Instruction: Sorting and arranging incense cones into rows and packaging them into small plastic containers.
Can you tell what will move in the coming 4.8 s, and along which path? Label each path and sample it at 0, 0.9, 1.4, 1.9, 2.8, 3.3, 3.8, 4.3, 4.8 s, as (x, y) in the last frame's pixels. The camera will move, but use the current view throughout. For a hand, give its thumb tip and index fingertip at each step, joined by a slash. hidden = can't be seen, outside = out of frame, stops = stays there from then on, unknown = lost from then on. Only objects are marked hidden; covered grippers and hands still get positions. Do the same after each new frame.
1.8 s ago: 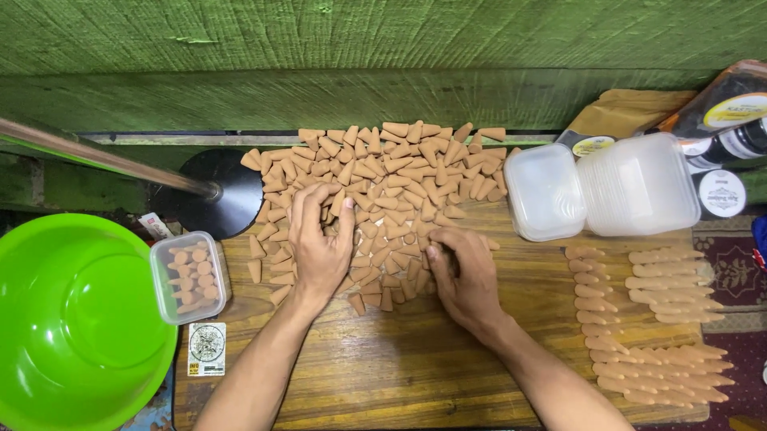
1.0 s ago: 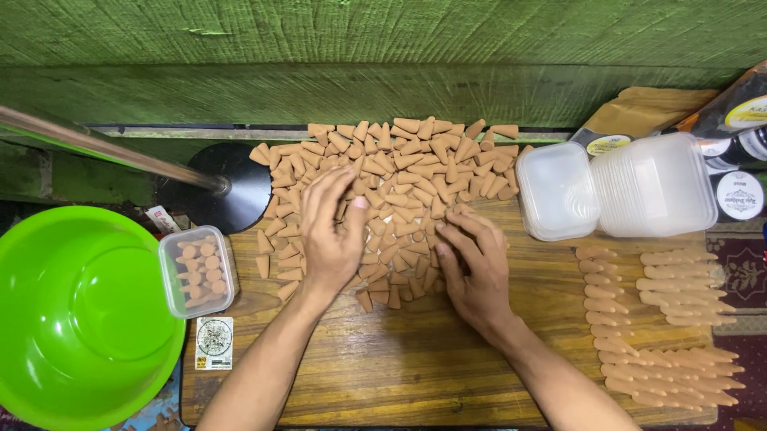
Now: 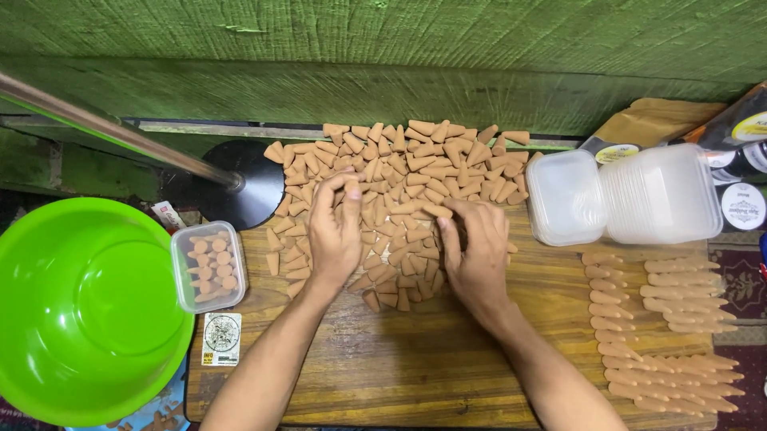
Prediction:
left hand: (355, 187)/(361, 178) (355, 195)/(371, 193) (389, 196)/(370, 170) (381, 183)/(375, 173) (409, 207)/(400, 192) (383, 196)/(382, 190) (398, 197)/(390, 195) (395, 213)/(390, 194) (416, 221)/(408, 206)
right hand: (441, 218)/(442, 203) (428, 222)/(427, 210) (428, 226)/(423, 211) (425, 232)/(421, 225) (424, 227)/(420, 222) (410, 204)/(411, 194) (417, 207)/(429, 191) (419, 206)/(419, 195) (421, 208)/(432, 175)

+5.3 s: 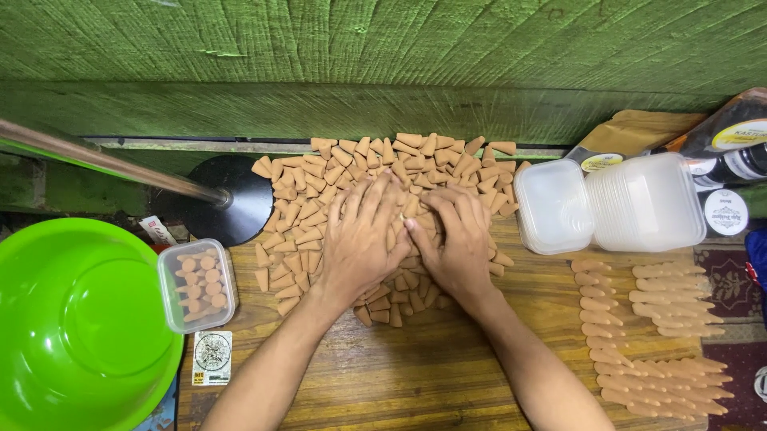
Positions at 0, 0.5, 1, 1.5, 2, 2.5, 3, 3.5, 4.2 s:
brown incense cone: hidden hidden (429, 203) (424, 200) (468, 261) (564, 391) (598, 414) (603, 410) (603, 402)
left hand: (404, 224)/(398, 182) (402, 225)/(395, 178) (402, 222)/(393, 184) (429, 225)/(412, 186) (496, 290)/(503, 265) outside/(611, 429) outside outside outside
right hand: (406, 218)/(419, 197) (429, 211)/(420, 207) (442, 209)/(426, 192) (446, 206)/(437, 196) (494, 291)/(499, 279) outside/(619, 430) outside outside outside

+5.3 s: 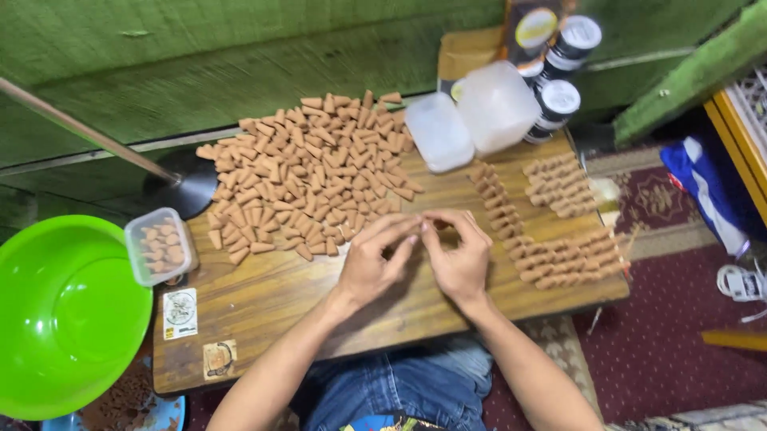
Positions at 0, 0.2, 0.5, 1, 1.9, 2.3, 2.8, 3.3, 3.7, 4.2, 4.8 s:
brown incense cone: hidden hidden hidden hidden (342, 141) (352, 223) (465, 298) (539, 305) (547, 301) stops
left hand: (414, 240)/(424, 221) (365, 182)/(368, 166) (367, 157)/(355, 122) (366, 157)/(345, 134) (341, 149)/(340, 133) (355, 228)/(353, 212) (465, 304)/(466, 295) (535, 324)/(543, 311) (543, 329)/(548, 311) (544, 335)/(551, 308) (542, 335)/(548, 307)
right hand: (423, 223)/(424, 219) (380, 169)/(381, 156) (368, 131)/(359, 123) (367, 133)/(365, 128) (346, 151)/(339, 136) (355, 235)/(350, 220) (466, 308)/(470, 297) (541, 314)/(549, 304) (551, 311)/(560, 310) stops

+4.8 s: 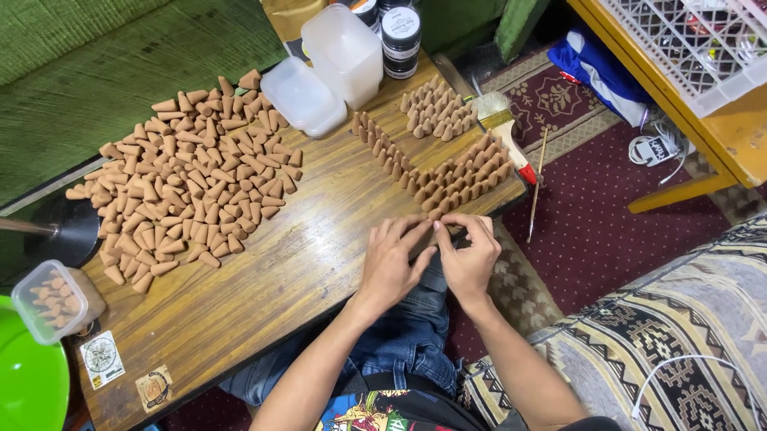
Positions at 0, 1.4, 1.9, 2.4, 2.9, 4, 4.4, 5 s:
small clear plastic container: (342, 46) (342, 46) (346, 43) (343, 36) (327, 32) (260, 270) (263, 272) (273, 274)
left hand: (435, 249)/(433, 222) (299, 70)/(286, 33) (346, 59)/outside (346, 57)/outside (329, 63)/outside (274, 303)/(203, 269) (272, 310)/(205, 284) (276, 316)/(208, 276)
right hand: (437, 224)/(441, 223) (348, 61)/(355, 30) (352, 44)/(360, 10) (350, 35)/(355, 4) (326, 40)/(335, 6) (266, 296)/(257, 265) (273, 280)/(271, 238) (280, 258)/(277, 235)

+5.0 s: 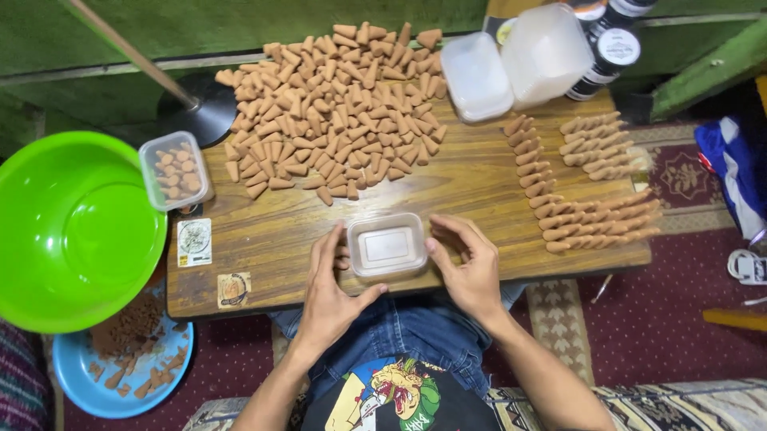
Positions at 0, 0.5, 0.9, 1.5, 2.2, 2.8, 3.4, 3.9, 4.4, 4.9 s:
long thin wooden paintbrush: (600, 289) (600, 289) (600, 289) (600, 289) (599, 234) (673, 268) (674, 298) (653, 307) (617, 294) (563, 316)
left hand: (386, 287)/(341, 223) (532, 331)/(541, 287) (626, 338)/(647, 316) (611, 288)/(652, 273) (618, 288)/(648, 279) (649, 285)/(657, 277) (617, 317)/(615, 314) (568, 358)/(565, 357) (436, 317)/(421, 308) (399, 286)/(365, 228)
right hand: (424, 240)/(429, 217) (602, 280)/(616, 273) (695, 292)/(710, 290) (622, 295)/(634, 289) (592, 297)/(598, 297) (653, 284)/(643, 283) (643, 315)/(642, 312) (589, 360)/(583, 351) (478, 331)/(479, 321) (444, 276)/(447, 269)

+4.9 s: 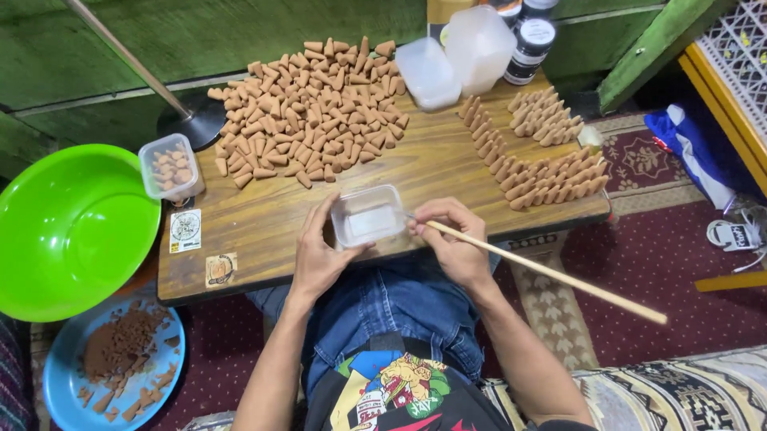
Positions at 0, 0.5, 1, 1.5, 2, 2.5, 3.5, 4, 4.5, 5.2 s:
small clear plastic container: (368, 217) (376, 230) (378, 235) stops
long thin wooden paintbrush: (537, 268) (494, 301) (477, 314) (454, 307) (464, 298) (492, 274) (510, 275) (479, 296) (490, 264) (495, 256)
left hand: (376, 244)/(340, 190) (376, 252)/(354, 211) (382, 251)/(357, 216) (378, 250)/(358, 218) (381, 255)/(362, 219) (383, 262)/(363, 223) (383, 259)/(365, 224) (384, 260)/(364, 221) stops
right hand: (415, 225)/(417, 217) (412, 231)/(409, 226) (391, 248)/(386, 248) (373, 256)/(366, 256) (378, 254)/(370, 255) (387, 258)/(385, 256) (400, 247)/(406, 244) (390, 250)/(388, 245) (389, 254)/(390, 253) (398, 248)/(399, 249)

